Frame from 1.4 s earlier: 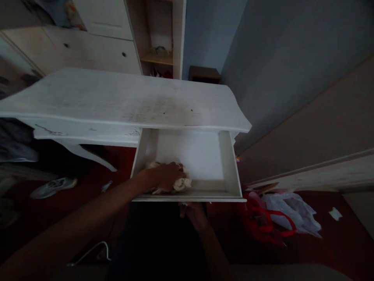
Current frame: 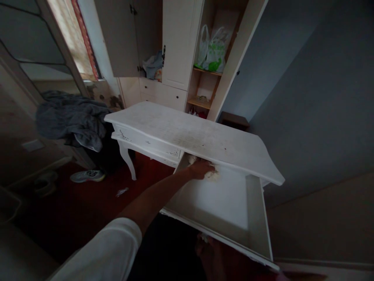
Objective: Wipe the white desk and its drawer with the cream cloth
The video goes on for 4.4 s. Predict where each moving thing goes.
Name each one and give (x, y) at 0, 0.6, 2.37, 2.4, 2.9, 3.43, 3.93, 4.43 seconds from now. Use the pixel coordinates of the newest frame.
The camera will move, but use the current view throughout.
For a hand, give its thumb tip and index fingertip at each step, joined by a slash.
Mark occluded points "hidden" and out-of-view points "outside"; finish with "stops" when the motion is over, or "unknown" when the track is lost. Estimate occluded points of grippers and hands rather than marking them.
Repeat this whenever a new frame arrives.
cream cloth: (206, 169) (224, 183) (246, 243) (252, 247) (246, 198) (233, 181) (222, 175) (224, 173)
white desk drawer: (221, 205) (215, 200) (208, 194) (207, 194) (206, 196) stops
left hand: (204, 173)/(213, 171) (223, 189)/(232, 187) (257, 260)/(247, 236) (260, 260)/(253, 239) (248, 207)/(266, 205) (245, 187)/(255, 178) (241, 180)/(243, 176) (240, 185)/(245, 184)

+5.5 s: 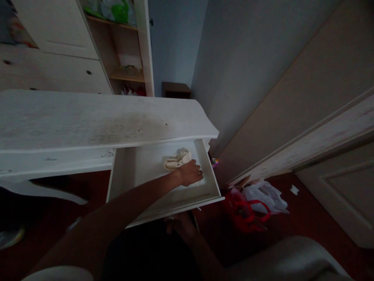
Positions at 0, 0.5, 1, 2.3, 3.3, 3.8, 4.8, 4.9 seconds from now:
cream cloth: (181, 162) (191, 173) (191, 176) (160, 182) (147, 167) (150, 183) (145, 193) (145, 195)
white desk drawer: (161, 180) (163, 179) (163, 179) (171, 179) (175, 183) stops
left hand: (195, 179)/(200, 182) (201, 194)/(203, 198) (200, 196)/(206, 196) (164, 195)/(173, 194) (152, 164)/(153, 154) (158, 166)/(148, 163) unknown
right hand: (173, 215)/(169, 217) (173, 216)/(168, 218) (173, 216)/(168, 219) (174, 216)/(170, 218) (175, 216)/(171, 217) (176, 217)/(172, 218) (173, 211)/(169, 210) (172, 213)/(169, 207)

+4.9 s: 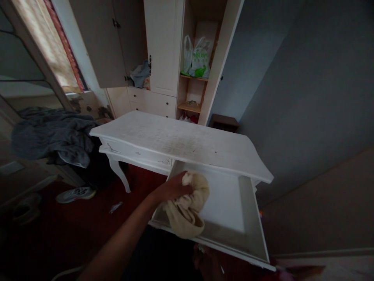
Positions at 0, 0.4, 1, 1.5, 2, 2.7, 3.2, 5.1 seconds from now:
cream cloth: (188, 205) (200, 127) (203, 143) (203, 143) (203, 143) (203, 143) (203, 143) (198, 144)
white desk drawer: (210, 211) (208, 209) (207, 208) (207, 203) (209, 202) (209, 189) (210, 178) (209, 172)
left hand: (192, 191)/(196, 180) (198, 124)/(193, 114) (201, 135)/(195, 122) (170, 141)/(170, 138) (171, 141)/(171, 140) (170, 141)/(170, 140) (170, 141)/(171, 142) (170, 141)/(171, 144)
right hand: (200, 241)/(197, 232) (198, 240)/(196, 231) (200, 239)/(198, 230) (205, 244)/(198, 244) (209, 238)/(202, 243) (212, 204)/(205, 207) (211, 179)/(204, 183) (192, 142)/(195, 137)

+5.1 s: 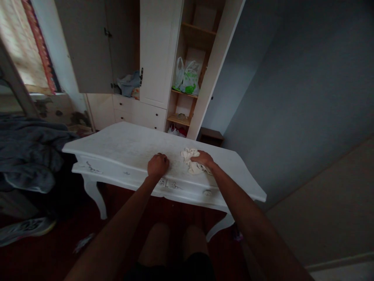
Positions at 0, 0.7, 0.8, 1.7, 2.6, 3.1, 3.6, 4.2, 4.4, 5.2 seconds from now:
cream cloth: (194, 162) (174, 195) (172, 194) (233, 209) (181, 196) (176, 203) (237, 190) (233, 178) (238, 179) (238, 179)
left hand: (166, 159)/(166, 161) (166, 159)/(166, 160) (167, 159)/(166, 160) (166, 159)/(166, 160) (166, 159)/(165, 160) (166, 159)/(166, 160) (167, 159)/(166, 160) (167, 158)/(167, 159) (172, 159)/(174, 158) (207, 191)/(210, 194)
right hand: (188, 159)/(191, 154) (181, 206)/(174, 195) (180, 202)/(172, 191) (236, 217)/(231, 204) (182, 202)/(181, 189) (180, 211)/(177, 198) (241, 183)/(244, 174) (236, 169)/(239, 161) unknown

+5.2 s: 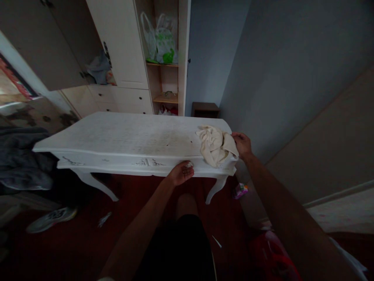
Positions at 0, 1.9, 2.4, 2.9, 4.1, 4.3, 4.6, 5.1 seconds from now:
cream cloth: (217, 146) (212, 147) (208, 146) (197, 156) (165, 180) (166, 180) (165, 178) (169, 190)
white desk drawer: (189, 165) (192, 201) (188, 202) (185, 204) (191, 201) (191, 201) (191, 203) (193, 204)
left hand: (188, 163)/(190, 165) (187, 245)/(196, 246) unknown
right hand: (232, 135)/(231, 135) (213, 144)/(218, 136) (198, 148)/(206, 129) (202, 165)/(197, 155) (157, 177)/(156, 168) (158, 178)/(156, 168) (162, 172)/(155, 165) (162, 189)/(155, 187)

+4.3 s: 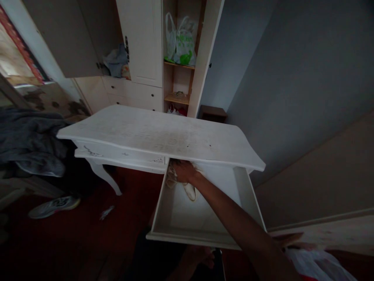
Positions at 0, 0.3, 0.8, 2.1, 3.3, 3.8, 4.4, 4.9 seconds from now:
cream cloth: (182, 180) (181, 178) (186, 190) (183, 206) (239, 215) (234, 207) (223, 183) (220, 180)
white desk drawer: (206, 203) (207, 205) (209, 207) (214, 202) (211, 199) (203, 200) (198, 205) (199, 206)
right hand: (174, 177)/(173, 167) (178, 172)/(171, 164) (179, 188)/(172, 185) (173, 227)/(165, 229) (236, 231)/(225, 236) (237, 212)/(222, 203) (222, 177)/(226, 173) (220, 174)/(223, 170)

